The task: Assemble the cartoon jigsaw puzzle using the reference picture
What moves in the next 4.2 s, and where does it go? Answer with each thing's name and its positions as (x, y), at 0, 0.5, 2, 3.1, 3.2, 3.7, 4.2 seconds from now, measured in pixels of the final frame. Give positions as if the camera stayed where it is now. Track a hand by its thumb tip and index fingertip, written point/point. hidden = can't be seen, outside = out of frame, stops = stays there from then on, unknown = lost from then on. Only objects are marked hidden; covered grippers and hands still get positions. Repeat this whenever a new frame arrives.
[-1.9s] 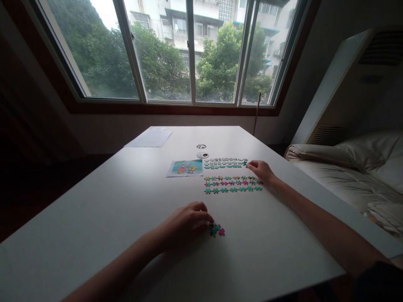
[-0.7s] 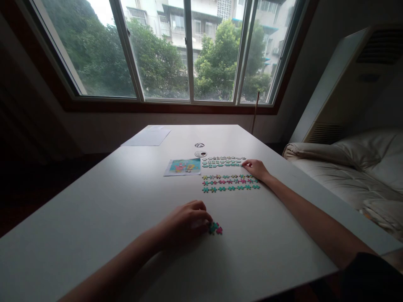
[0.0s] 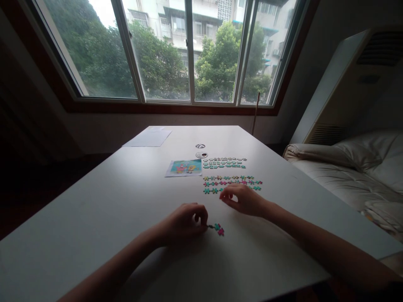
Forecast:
dark green multicolored puzzle piece: (210, 226) (212, 210) (255, 170) hidden hidden (259, 179) (259, 179)
pink and teal puzzle piece: (219, 229) (219, 229) (209, 225) (206, 224) (206, 223) (212, 218) (213, 216)
left hand: (202, 227)/(203, 227) (209, 210)/(206, 210) (205, 223)/(209, 223) (203, 222)/(203, 224) (204, 221)/(203, 223) (210, 218)/(206, 220) (210, 215)/(209, 214)
right hand: (225, 199)/(222, 200) (217, 216)/(216, 215) (259, 170)/(259, 174) (250, 179)/(252, 181) (240, 187)/(241, 189) (217, 220)/(216, 222) (217, 219)/(218, 223)

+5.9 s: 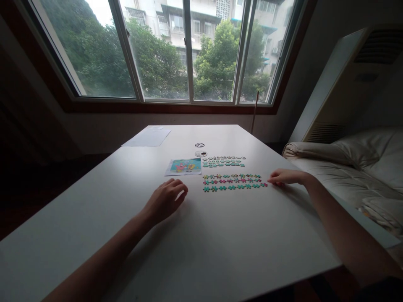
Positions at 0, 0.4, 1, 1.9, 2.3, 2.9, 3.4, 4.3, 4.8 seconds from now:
cartoon reference picture: (184, 167) (184, 167) (174, 174) (175, 185) (174, 188) stops
left hand: (185, 193)/(187, 195) (185, 184)/(184, 175) (178, 195)/(174, 184) (167, 201)/(166, 192) (159, 191)/(158, 180) (154, 191)/(152, 179) (153, 189)/(154, 180) (152, 187)/(155, 179) (149, 187)/(153, 179)
right hand: (266, 182)/(275, 186) (263, 185)/(273, 186) (229, 195)/(227, 193) (181, 220)/(187, 194) (178, 224)/(189, 200) (182, 224)/(190, 201) (184, 221)/(190, 200) (194, 211)/(194, 199) (241, 159)/(239, 159)

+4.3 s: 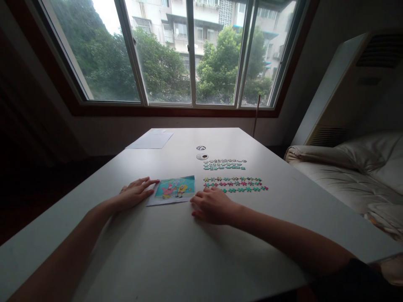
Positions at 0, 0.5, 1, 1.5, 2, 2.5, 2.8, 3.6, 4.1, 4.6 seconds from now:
teal corner puzzle piece: (239, 164) (239, 164) (237, 162) (233, 159) (214, 207) (211, 208) stops
right hand: (192, 212)/(193, 201) (240, 162)/(238, 162) (237, 164)/(237, 164) (232, 162)/(233, 161) (216, 207)/(213, 201) (215, 211)/(211, 206) (214, 211)/(212, 206) (213, 211)/(212, 206) (213, 210)/(212, 206) (217, 192)/(215, 192)

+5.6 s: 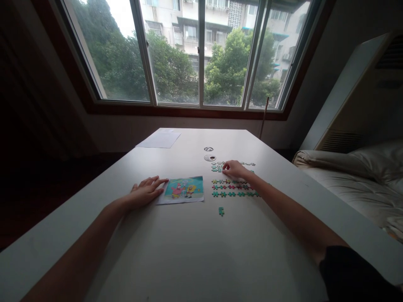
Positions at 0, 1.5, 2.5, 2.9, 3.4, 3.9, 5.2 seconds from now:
teal corner puzzle piece: (224, 170) (254, 210) stops
light green corner puzzle piece: hidden (253, 165) (253, 165) (253, 165) (249, 163) (236, 165) (227, 236)
right hand: (223, 172)/(224, 171) (260, 215)/(259, 210) (261, 210)/(258, 207) (257, 169)/(254, 168) (247, 163)/(246, 161) (239, 170)/(236, 167) (247, 163)/(239, 160)

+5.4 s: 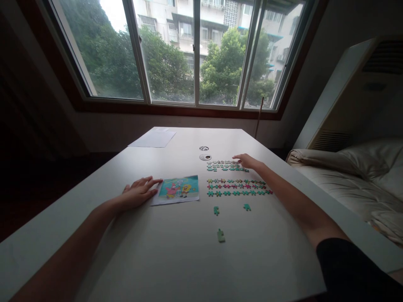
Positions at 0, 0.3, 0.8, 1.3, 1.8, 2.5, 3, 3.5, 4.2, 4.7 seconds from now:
teal corner puzzle piece: (247, 207) (247, 207) (247, 207) (247, 207) (247, 207) (247, 207) (247, 207) (247, 207) (247, 207) (230, 208)
light green corner puzzle piece: (238, 163) (237, 162) (238, 162) (240, 161) (244, 206) (255, 226) (261, 233) stops

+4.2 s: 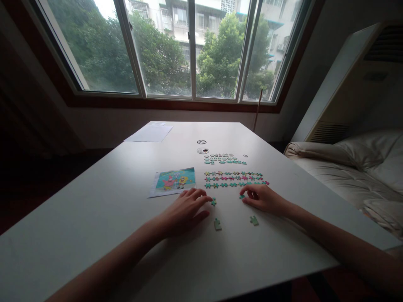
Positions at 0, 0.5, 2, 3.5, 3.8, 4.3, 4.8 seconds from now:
teal corner puzzle piece: (242, 197) (226, 198) (236, 197) stops
light green corner puzzle piece: (254, 221) (254, 221) (250, 221) (248, 227) stops
left hand: (208, 213)/(215, 203) (210, 213)/(219, 203) (211, 247)/(224, 239) (209, 216)/(216, 203) (210, 219)/(217, 211) (211, 236)/(217, 239) (213, 234)/(219, 230)
right hand: (244, 200)/(241, 197) (228, 200)/(226, 197) (254, 228)/(251, 217) (240, 198)/(238, 195) (244, 211)/(244, 207) (250, 234)/(249, 224) (252, 235)/(246, 224)

